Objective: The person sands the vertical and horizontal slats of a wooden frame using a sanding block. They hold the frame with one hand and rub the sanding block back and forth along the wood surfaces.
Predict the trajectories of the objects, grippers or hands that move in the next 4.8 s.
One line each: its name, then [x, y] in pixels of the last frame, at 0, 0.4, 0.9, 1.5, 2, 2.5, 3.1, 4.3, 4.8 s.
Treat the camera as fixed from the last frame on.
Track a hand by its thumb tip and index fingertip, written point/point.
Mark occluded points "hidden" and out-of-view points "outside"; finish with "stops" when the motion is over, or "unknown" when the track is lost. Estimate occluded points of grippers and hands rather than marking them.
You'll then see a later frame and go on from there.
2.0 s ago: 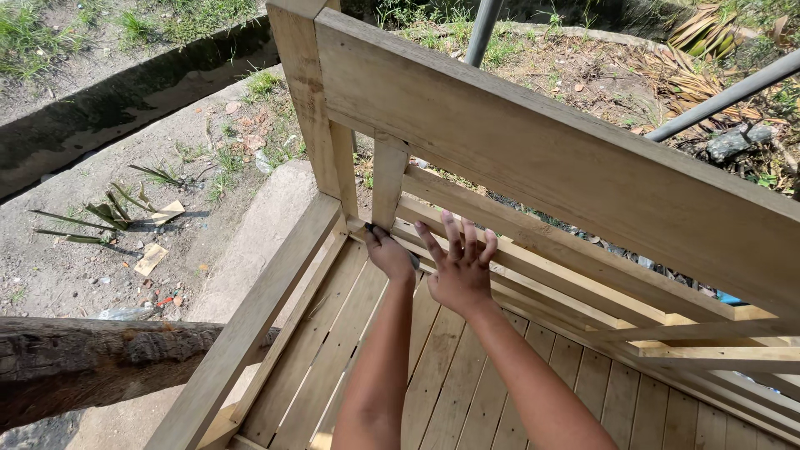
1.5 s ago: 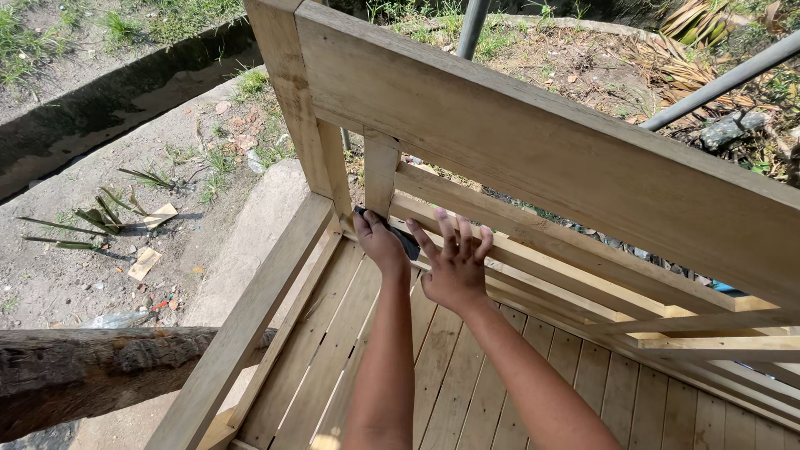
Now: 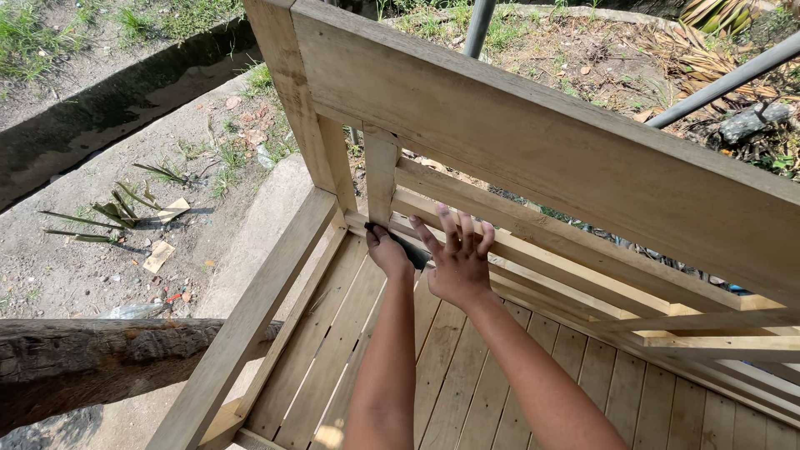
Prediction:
black and tan sandpaper sheet: [402, 246] [399, 237] [405, 248] [398, 250] [400, 225] [407, 214] [398, 223] [416, 208] [405, 191]
left hand: [379, 223]/[386, 217] [372, 219]/[384, 217] [374, 226]/[385, 221] [369, 220]/[378, 216] [368, 201]/[378, 202] [384, 201]/[394, 209] [373, 187]/[383, 197] [394, 196]/[401, 201] [381, 166]/[391, 176]
right hand: [438, 260]/[414, 218] [441, 264]/[415, 221] [448, 259]/[421, 221] [453, 264]/[426, 224] [451, 264]/[424, 224] [447, 263]/[441, 205] [448, 260]/[440, 205] stops

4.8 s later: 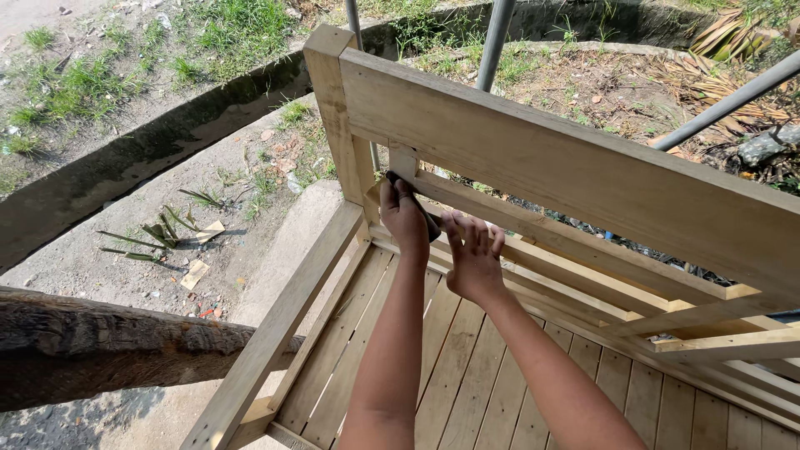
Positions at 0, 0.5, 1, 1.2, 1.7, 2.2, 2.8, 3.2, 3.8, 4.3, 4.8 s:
black and tan sandpaper sheet: [419, 206] [407, 204] [404, 180] [417, 159] [431, 178] [553, 232] [506, 205] [483, 186] [549, 206] [552, 208] [535, 194]
left hand: [398, 184]/[406, 194] [385, 165]/[396, 168] [376, 142]/[390, 146] [388, 128]/[402, 137] [454, 185]/[434, 161] [582, 250]/[596, 216] [526, 224]/[560, 197] [484, 198]/[496, 169] [512, 204]/[532, 187] [513, 204]/[532, 190] [505, 197]/[529, 180]
right hand: [461, 268]/[448, 215] [455, 269]/[443, 210] [449, 273]/[442, 213] [455, 265]/[450, 226] [626, 292]/[645, 244] [588, 281]/[629, 242] [608, 285]/[632, 235] [639, 276]/[679, 245] [598, 279]/[628, 228] [613, 273]/[627, 222] [610, 270]/[625, 220]

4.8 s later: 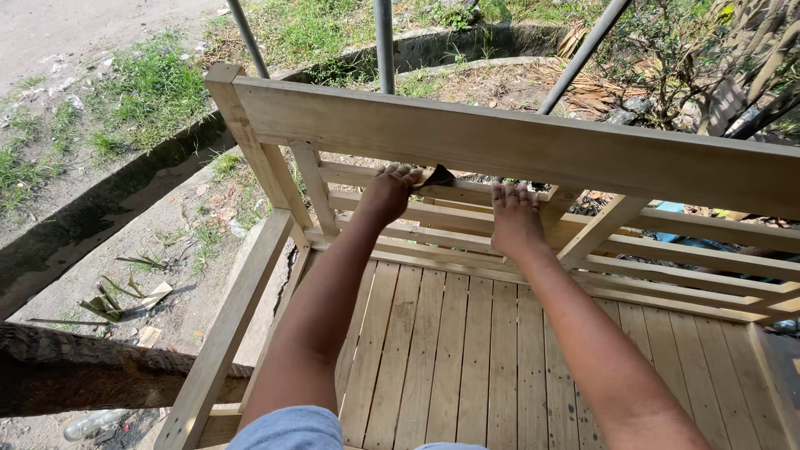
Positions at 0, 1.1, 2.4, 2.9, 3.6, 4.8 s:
black and tan sandpaper sheet: [428, 176] [431, 182] [440, 184] [436, 183] [386, 181] [511, 199]
left hand: [405, 183]/[420, 166] [404, 188]/[409, 167] [416, 198]/[418, 176] [414, 190]/[422, 174] [383, 186]/[376, 162] [505, 213]/[519, 190]
right hand: [501, 223]/[498, 181] [470, 226]/[464, 185] [481, 224]/[476, 189] [484, 228]/[474, 184] [484, 229]/[472, 185] [560, 192]/[563, 199]

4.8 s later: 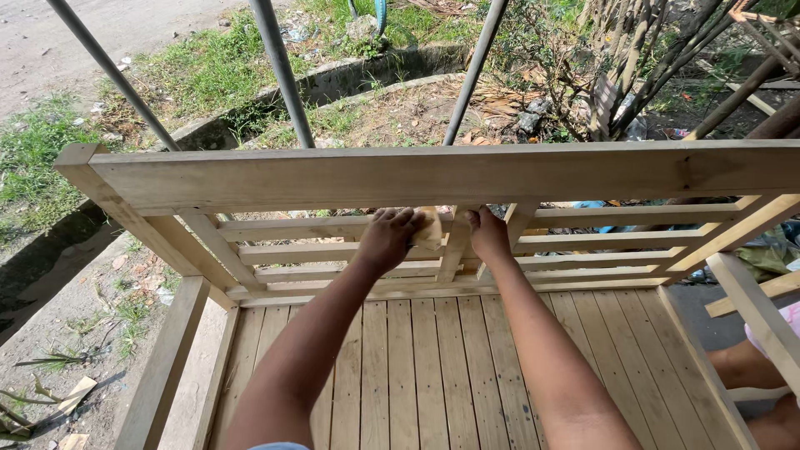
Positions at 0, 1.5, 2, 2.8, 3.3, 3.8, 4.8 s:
black and tan sandpaper sheet: [421, 225] [447, 222] [426, 230] [436, 227] [422, 233] [388, 232] [379, 232]
left hand: [419, 239]/[427, 215] [446, 235]/[452, 219] [424, 243]/[437, 217] [449, 233]/[454, 209] [440, 233]/[446, 215] [416, 230]/[416, 215] [407, 229]/[410, 217]

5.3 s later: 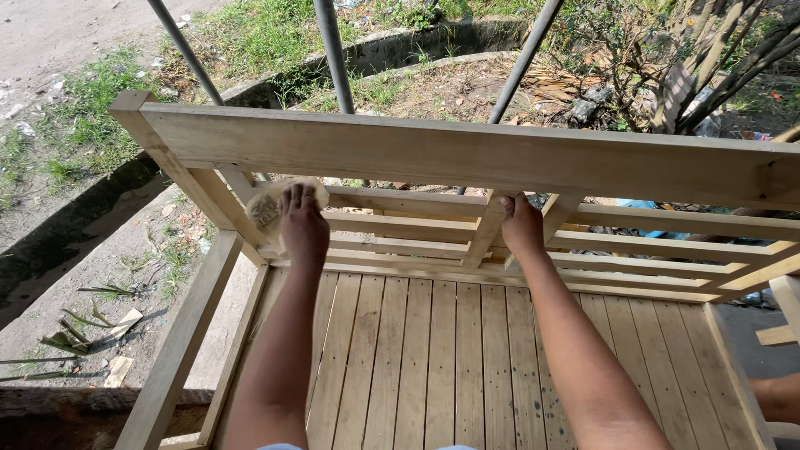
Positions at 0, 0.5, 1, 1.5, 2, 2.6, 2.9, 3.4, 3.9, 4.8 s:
black and tan sandpaper sheet: [282, 202] [330, 206] [343, 203] [306, 203] [357, 208] [325, 202] [361, 204] [286, 241] [278, 201] [298, 209]
left hand: [323, 194]/[322, 182] [353, 204]/[353, 189] [356, 209]/[359, 192] [349, 204]/[348, 186] [363, 208]/[361, 188] [343, 217]/[351, 189] [375, 216]/[367, 183] [288, 237]/[292, 229] [297, 195]/[280, 181] [297, 191]/[297, 190]
right hand: [505, 197]/[509, 204] [508, 193]/[513, 201] [424, 223]/[434, 190] [433, 228]/[431, 188] [436, 229]/[433, 191] [439, 228]/[432, 190] [438, 225]/[426, 189] [411, 217]/[403, 185] [386, 215]/[381, 191] [384, 220]/[379, 190]

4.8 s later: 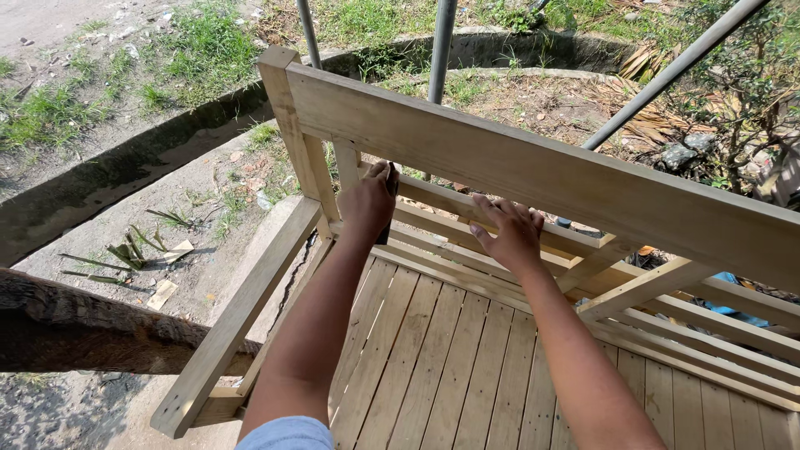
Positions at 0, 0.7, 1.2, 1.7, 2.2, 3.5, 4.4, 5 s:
black and tan sandpaper sheet: [389, 194] [444, 202] [473, 229] [400, 208] [388, 207] [510, 259] [496, 248] [434, 233]
left hand: [394, 177]/[391, 175] [461, 218]/[461, 197] [431, 206]/[455, 195] [377, 203]/[397, 184] [357, 195]/[375, 176] [504, 256]/[507, 249] [509, 250]/[508, 246] [455, 232]/[453, 233]
right hand: [472, 228]/[476, 197] [496, 235]/[475, 196] [506, 237]/[481, 199] [500, 238]/[477, 203] [532, 247]/[507, 215] [552, 259]/[541, 228] [558, 256]/[537, 232] [554, 266]/[535, 233]

